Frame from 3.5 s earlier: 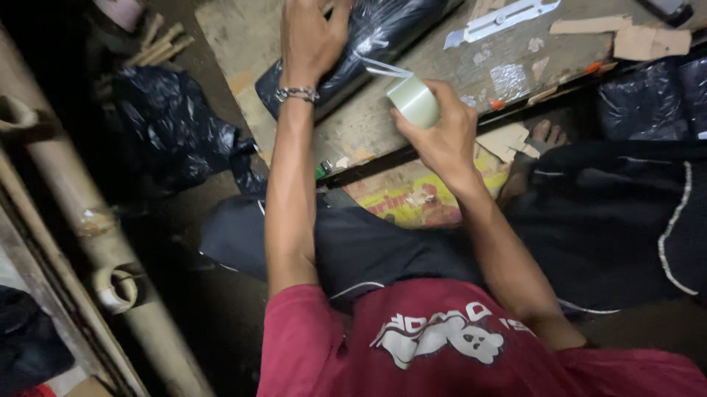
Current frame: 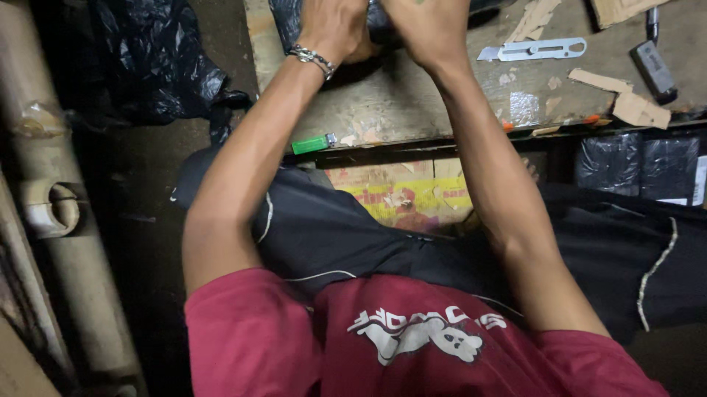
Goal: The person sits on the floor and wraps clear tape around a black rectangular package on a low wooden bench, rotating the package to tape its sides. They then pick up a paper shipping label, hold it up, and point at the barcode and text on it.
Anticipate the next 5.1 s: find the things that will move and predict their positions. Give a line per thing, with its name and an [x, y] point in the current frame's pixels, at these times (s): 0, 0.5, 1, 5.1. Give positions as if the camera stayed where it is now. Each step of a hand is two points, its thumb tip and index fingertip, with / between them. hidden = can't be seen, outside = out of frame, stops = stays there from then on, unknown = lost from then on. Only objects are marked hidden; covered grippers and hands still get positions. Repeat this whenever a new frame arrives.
roll of clear tape: hidden [422, 34] [417, 38] outside

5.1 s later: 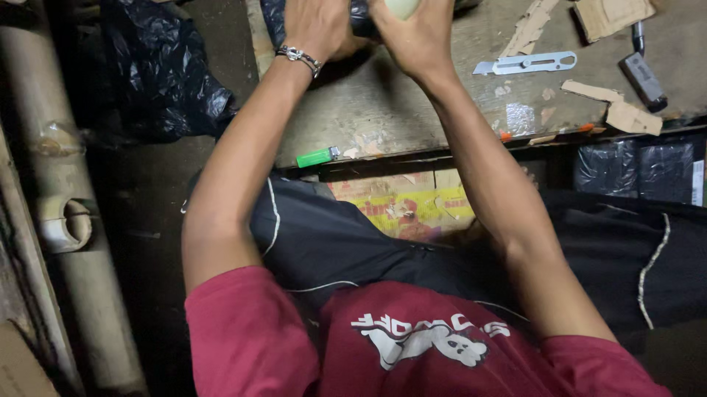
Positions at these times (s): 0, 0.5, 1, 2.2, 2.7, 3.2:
roll of clear tape: [400, 7] [403, 60] [398, 76] [418, 92] [421, 89] [424, 86]
right hand: outside [387, 63]/[402, 53] [379, 59]/[391, 63] [522, 68]/[532, 50] unknown

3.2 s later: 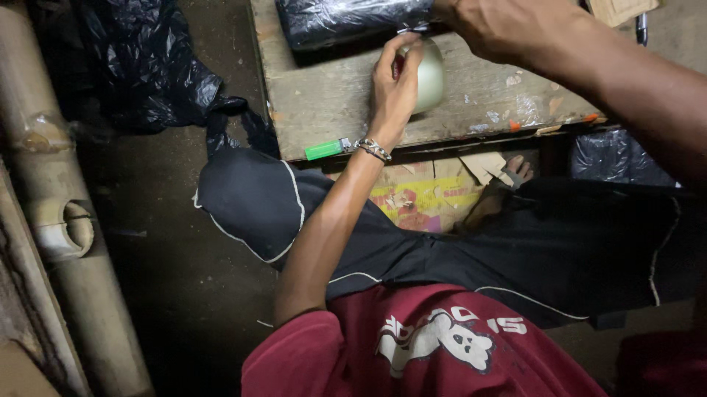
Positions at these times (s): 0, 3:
roll of clear tape: [423, 75] [317, 32]
left hand: [417, 49]/[419, 40] [277, 19]/[273, 4]

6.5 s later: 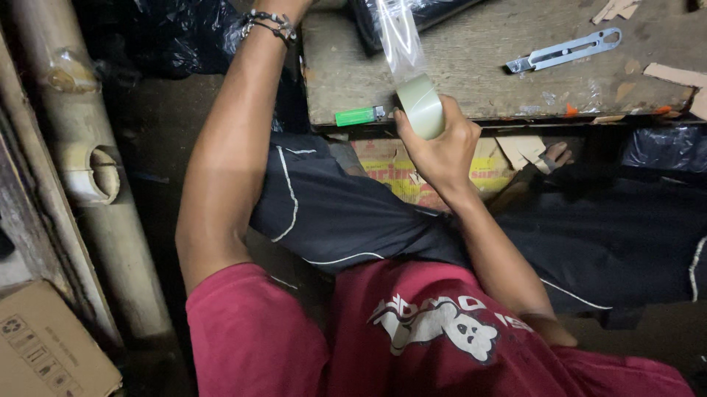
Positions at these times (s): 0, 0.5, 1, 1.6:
roll of clear tape: [420, 106] [418, 111] [417, 104] [417, 89]
right hand: [400, 112]/[425, 99] [397, 116]/[421, 102] [397, 106]/[422, 94] [397, 97]/[422, 80]

